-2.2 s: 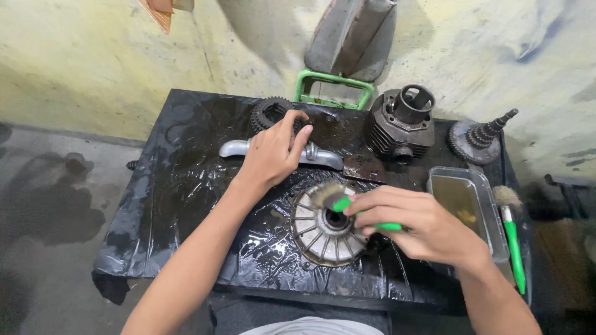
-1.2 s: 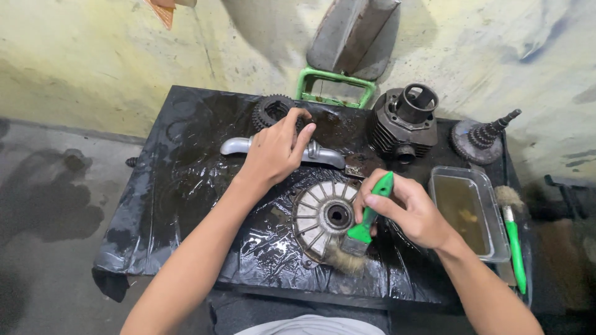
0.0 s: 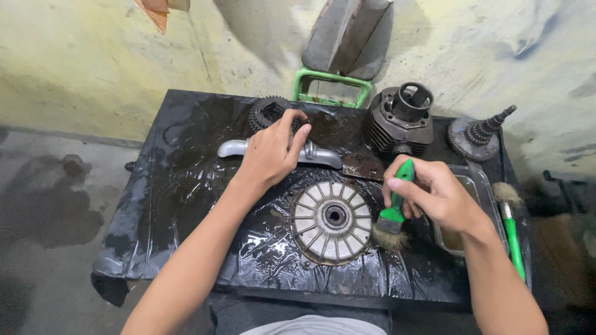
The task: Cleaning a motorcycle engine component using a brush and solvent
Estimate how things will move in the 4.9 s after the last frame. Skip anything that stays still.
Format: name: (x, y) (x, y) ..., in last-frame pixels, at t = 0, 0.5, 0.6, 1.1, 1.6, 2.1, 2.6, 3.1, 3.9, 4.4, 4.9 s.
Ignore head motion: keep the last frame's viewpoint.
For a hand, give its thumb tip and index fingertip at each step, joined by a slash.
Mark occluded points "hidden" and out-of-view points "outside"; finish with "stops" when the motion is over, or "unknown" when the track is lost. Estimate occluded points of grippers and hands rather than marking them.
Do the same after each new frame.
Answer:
green-handled flat brush: (395, 206) (394, 203) (400, 197) (397, 192) (399, 183) (402, 180) (424, 170) (433, 169) (434, 188) (421, 184) (410, 182)
round ribbed metal engine cover: (332, 221) (332, 221) (332, 221) (332, 221) (332, 221) (333, 224) (344, 231) (360, 249) (351, 235) (344, 228) (339, 227)
left hand: (306, 130)/(304, 120) (306, 129)/(304, 119) (307, 129)/(304, 119) (306, 129)/(304, 120) (330, 154)/(325, 139) (338, 271)/(337, 217) (361, 286)/(342, 209) (366, 257)/(344, 249) (351, 208)/(329, 223) (324, 206)/(303, 196) (316, 194)/(303, 189)
right hand: (390, 181)/(386, 190) (387, 175)/(382, 183) (398, 165)/(390, 173) (395, 161)/(390, 170) (395, 157)/(391, 167) (400, 157)/(398, 168) (433, 144)/(428, 151) (439, 143)/(431, 155) (385, 211)/(388, 192) (376, 200)/(375, 183) (370, 192)/(367, 180)

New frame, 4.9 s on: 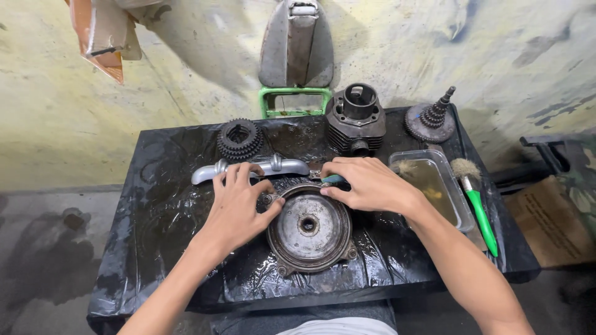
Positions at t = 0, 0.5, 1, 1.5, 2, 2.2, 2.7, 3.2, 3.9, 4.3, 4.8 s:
green-handled flat brush: (363, 175) (369, 175) (374, 183) (367, 171) (329, 182) (316, 191) (300, 192) (302, 209) (302, 178) (313, 173) (293, 182)
round ribbed metal engine cover: (309, 229) (312, 230) (316, 239) (315, 224) stops
left hand: (280, 203)/(269, 200) (285, 201)/(275, 199) (293, 207)/(284, 201) (288, 194)/(280, 191) (263, 154)/(260, 157) (272, 135)/(269, 139) (280, 154)/(276, 158) (279, 157)/(277, 157) (279, 153)/(277, 151) (274, 151)/(280, 139) (275, 154)/(282, 136)
right hand: (327, 192)/(326, 181) (334, 193)/(336, 185) (338, 201)/(345, 199) (333, 185)/(335, 180) (328, 169)/(331, 177) (312, 170)/(310, 180) (307, 199)/(305, 203) (311, 200)/(307, 213) (316, 177)/(309, 185) (330, 163)/(323, 172) (295, 200)/(292, 195)

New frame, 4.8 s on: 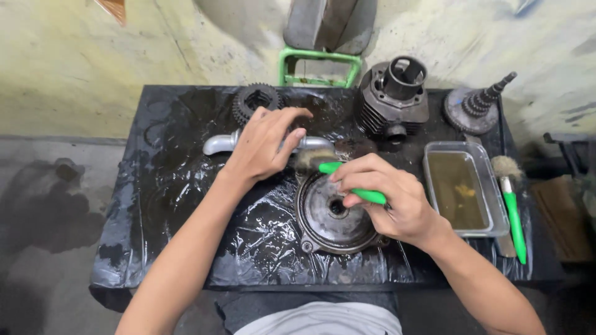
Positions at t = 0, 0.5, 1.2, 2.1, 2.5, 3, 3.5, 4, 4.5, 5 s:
green-handled flat brush: (337, 174) (340, 170) (346, 174) (349, 185) (345, 196) (350, 208) (338, 218) (348, 212) (376, 214) (375, 206)
right hand: (339, 196)/(333, 189) (361, 170)/(353, 177) (371, 175)/(362, 179) (375, 157)/(363, 159) (371, 163)/(357, 170) (375, 173)/(361, 185) (367, 204)/(351, 205) (383, 190)/(360, 188) (399, 189)/(373, 186) (405, 178)/(378, 177)

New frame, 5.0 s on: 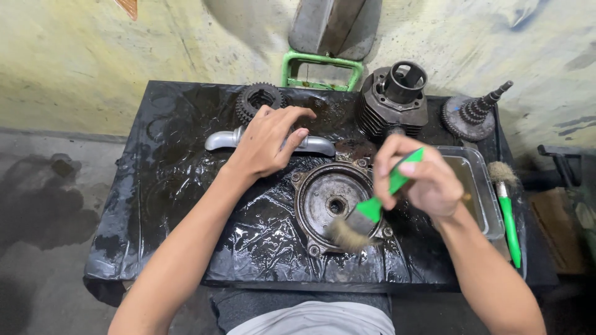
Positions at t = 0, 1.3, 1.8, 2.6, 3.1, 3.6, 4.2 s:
green-handled flat brush: (376, 202) (416, 170) (396, 165) (393, 160) (357, 164) (346, 181) (341, 180)
right hand: (407, 174)/(380, 174) (435, 132)/(416, 131) (414, 122)/(398, 119) (416, 118)/(407, 118) (387, 140)/(375, 134) (371, 150)/(360, 148) (363, 153)/(348, 143)

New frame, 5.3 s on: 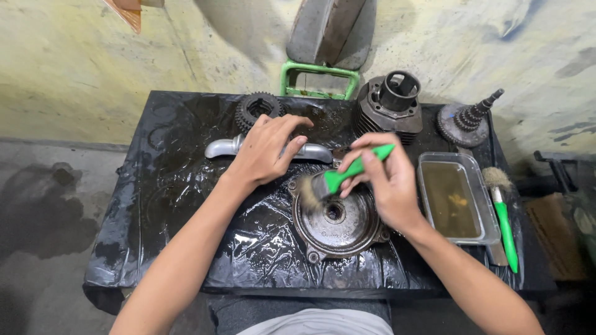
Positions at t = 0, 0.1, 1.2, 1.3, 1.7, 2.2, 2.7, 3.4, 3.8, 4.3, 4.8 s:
green-handled flat brush: (342, 175) (340, 180) (371, 176) (356, 175) (349, 180) (366, 179) (386, 180) (377, 181) (366, 210) (365, 212) (375, 231)
left hand: (306, 138)/(313, 122) (306, 138)/(313, 122) (307, 139)/(313, 122) (308, 139)/(313, 122) (307, 137)/(301, 145) (301, 135)/(292, 137) stops
right hand: (367, 152)/(357, 143) (367, 154)/(357, 144) (383, 160)/(374, 152) (375, 164)/(365, 155) (360, 177)/(356, 173) (383, 181)/(375, 176) (397, 167)/(389, 167) (386, 166)/(373, 169) (361, 187)/(352, 196) (380, 187)/(368, 193) (382, 213)/(375, 216)

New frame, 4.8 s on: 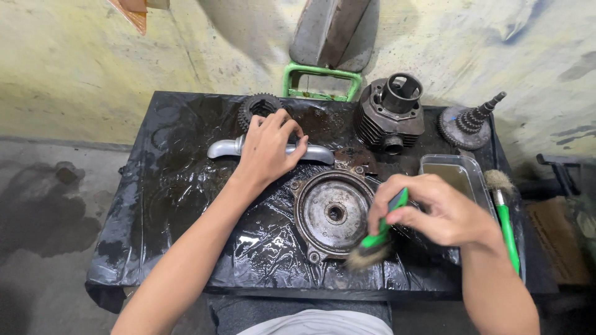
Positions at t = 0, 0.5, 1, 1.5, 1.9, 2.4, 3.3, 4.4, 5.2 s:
green-handled flat brush: (378, 233) (364, 245) (399, 212) (410, 202) (403, 169) (401, 171) (390, 178) (342, 181) (337, 222)
right hand: (385, 215)/(378, 218) (375, 230)/(372, 235) (410, 189)/(400, 195) (437, 174)/(424, 178) (426, 149)/(417, 150) (427, 147)/(419, 148) (403, 164)/(394, 168) (363, 194)/(353, 190) (359, 246)/(353, 245)

